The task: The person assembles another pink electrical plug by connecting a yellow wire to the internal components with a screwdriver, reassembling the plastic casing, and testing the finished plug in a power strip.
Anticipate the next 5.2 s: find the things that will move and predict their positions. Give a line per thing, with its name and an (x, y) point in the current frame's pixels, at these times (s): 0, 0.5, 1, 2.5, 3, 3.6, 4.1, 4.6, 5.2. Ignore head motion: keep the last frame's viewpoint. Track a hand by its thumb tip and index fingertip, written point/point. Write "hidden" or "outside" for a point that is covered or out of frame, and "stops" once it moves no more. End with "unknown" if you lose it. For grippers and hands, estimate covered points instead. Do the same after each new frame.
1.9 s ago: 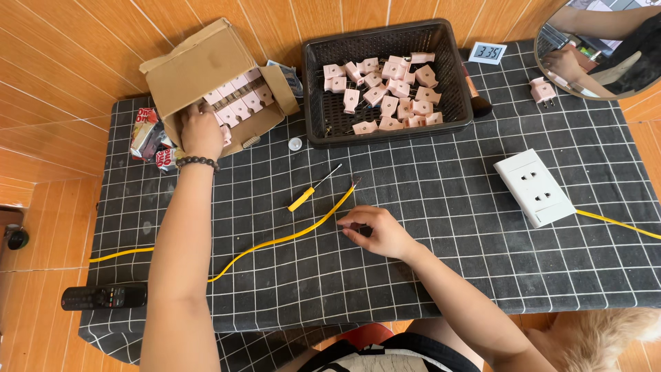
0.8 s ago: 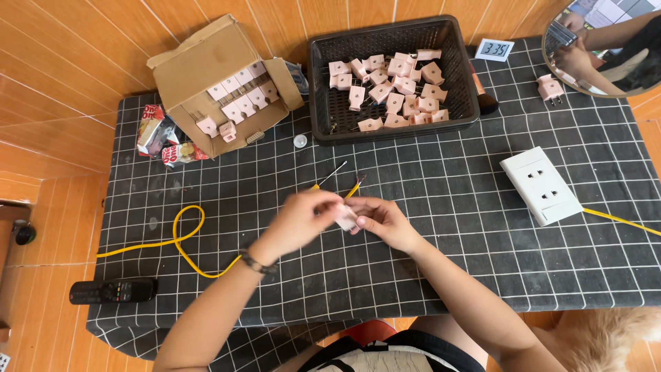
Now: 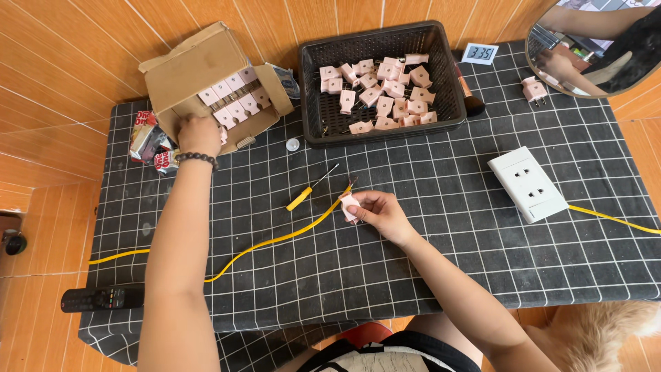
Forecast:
pink electrical plug: (350, 208) (349, 207) (349, 208) (349, 199) (346, 211) (199, 114) (201, 110) (194, 101) (196, 103)
pink electrical plug: (223, 134) (223, 134) (223, 134) (224, 118) (214, 126) stops
left hand: (216, 129)/(208, 130) (201, 119)/(200, 124) (218, 135)/(213, 132) (226, 126)/(218, 117) (337, 214)/(342, 201) (185, 122)/(186, 118) (188, 111)/(190, 107) (193, 110)/(194, 112) (197, 119)/(196, 114)
right hand: (347, 210)/(344, 201) (346, 210)/(343, 202) (346, 213)/(344, 204) (347, 205)/(345, 194) (342, 226)/(343, 202) (342, 220)/(342, 209) stops

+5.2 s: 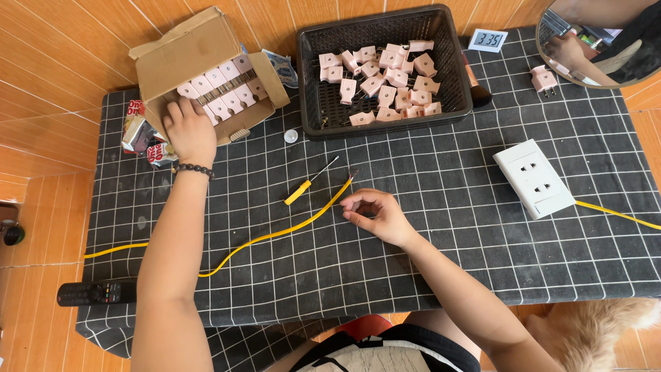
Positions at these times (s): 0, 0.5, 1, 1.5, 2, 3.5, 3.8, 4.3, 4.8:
yellow-handled screwdriver: (307, 184) (307, 184) (307, 184) (307, 184) (327, 168) (345, 180) stops
pink electrical plug: (348, 89) (348, 89) (348, 78) (375, 145) (384, 166) (399, 156) (408, 159) (401, 158) (396, 159)
left hand: (192, 108)/(191, 102) (312, 92)/(319, 87) (348, 95)/(354, 85) (384, 154)/(370, 128) (327, 173)/(326, 158) (344, 187)/(343, 175) (347, 189)/(346, 178) (346, 188)/(349, 182) (342, 186)/(351, 184)
right hand: (343, 215)/(342, 207) (343, 214)/(343, 206) (347, 209)/(345, 201) (370, 185)/(390, 149) (380, 174)/(381, 156) (402, 165)/(396, 149) (398, 165)/(400, 150) (415, 158)/(392, 149) (409, 160)/(391, 151)

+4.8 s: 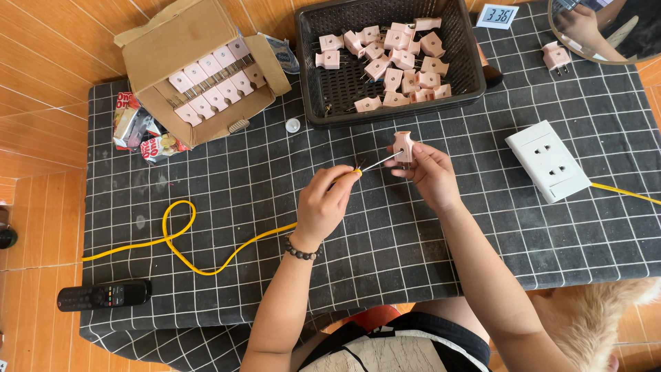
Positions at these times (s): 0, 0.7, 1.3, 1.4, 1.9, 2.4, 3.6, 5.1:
yellow-handled screwdriver: (356, 174) (357, 174) (350, 172) (349, 176) (351, 172) (348, 172) (345, 173) (311, 176)
black remote control: (103, 296) (103, 296) (103, 296) (103, 296) (103, 296) (103, 296) (103, 296) (50, 335)
left hand: (348, 178)/(358, 175) (352, 179)/(359, 170) (336, 168)/(345, 167) (334, 167)/(344, 176) (346, 176)/(349, 159) (335, 168)/(344, 162) (336, 172)/(340, 163) (23, 346)/(46, 324)
right hand: (417, 147)/(398, 139) (408, 151)/(403, 144) (402, 156)/(402, 141) (399, 157)/(400, 142) (404, 156)/(404, 140) (400, 159)/(402, 141) (401, 155)/(402, 140) (402, 151)/(406, 139)

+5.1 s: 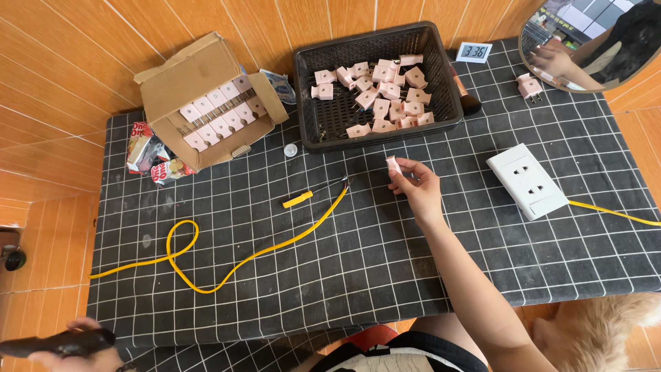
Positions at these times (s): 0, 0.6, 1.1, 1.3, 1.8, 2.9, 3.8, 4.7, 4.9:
black remote control: (58, 344) (69, 341) (68, 341) (68, 341) (69, 340) (68, 341) (86, 333) (99, 328) (101, 325)
left hand: (30, 359)/(52, 338) (63, 341)/(67, 329) (62, 338)/(65, 333) (63, 337)/(66, 332) (65, 336)/(64, 334) (64, 339)/(61, 339) (66, 336)/(89, 336) (97, 336)/(90, 329) (90, 325)/(94, 346)

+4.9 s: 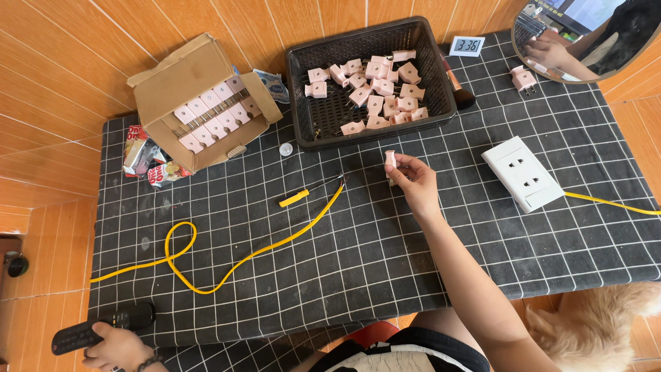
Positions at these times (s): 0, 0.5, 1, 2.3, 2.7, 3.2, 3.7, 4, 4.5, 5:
yellow-handled screwdriver: (305, 193) (305, 193) (305, 193) (311, 191) (345, 188) (343, 190) (337, 189) stops
pink electrical plug: (390, 161) (389, 161) (389, 164) (391, 162) (386, 164) (383, 163) stops
left hand: (93, 327)/(97, 349) (95, 325)/(83, 349) (94, 325)/(75, 356) (301, 197)/(309, 188) (346, 196)/(347, 184) (342, 198)/(343, 186) (322, 186)/(333, 188) (318, 184)/(328, 187) (331, 192)/(327, 172) (319, 184)/(331, 187)
right hand: (386, 167)/(391, 157) (386, 168)/(389, 157) (385, 169)/(389, 159) (402, 163)/(388, 157) (400, 165)/(383, 155) (394, 166)/(385, 156) (383, 174)/(385, 155) stops

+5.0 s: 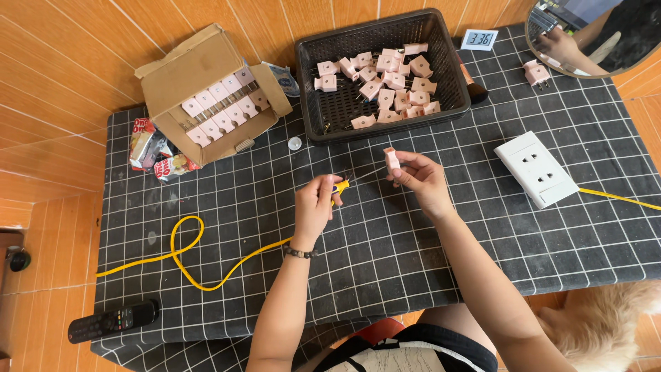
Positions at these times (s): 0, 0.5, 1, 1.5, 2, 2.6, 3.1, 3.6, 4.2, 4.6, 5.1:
yellow-handled screwdriver: (344, 184) (346, 181) (350, 183) (313, 175) (309, 178) (343, 187) (359, 197) (351, 191) stops
pink electrical plug: (393, 159) (393, 155) (398, 154) (424, 156) (430, 153) stops
small metal plug pin: hidden hidden hidden (392, 180) (393, 181) (409, 154) (414, 169) (401, 173) stops
left hand: (329, 177)/(340, 180) (344, 181)/(344, 175) (352, 185)/(349, 179) (315, 178)/(310, 171) (310, 185)/(307, 176) (346, 191)/(347, 177) (360, 202)/(361, 191) (352, 194)/(352, 185) (351, 194)/(351, 185) (349, 194)/(351, 184) (348, 195)/(348, 176)
right hand: (392, 172)/(395, 153) (393, 167)/(399, 149) (392, 165)/(405, 147) (424, 151)/(426, 150) (400, 181)/(391, 176) (410, 159)/(404, 150) (417, 162)/(412, 163) (410, 166)/(404, 163) (405, 168)/(403, 166) (400, 170)/(401, 168) (397, 170)/(399, 169)

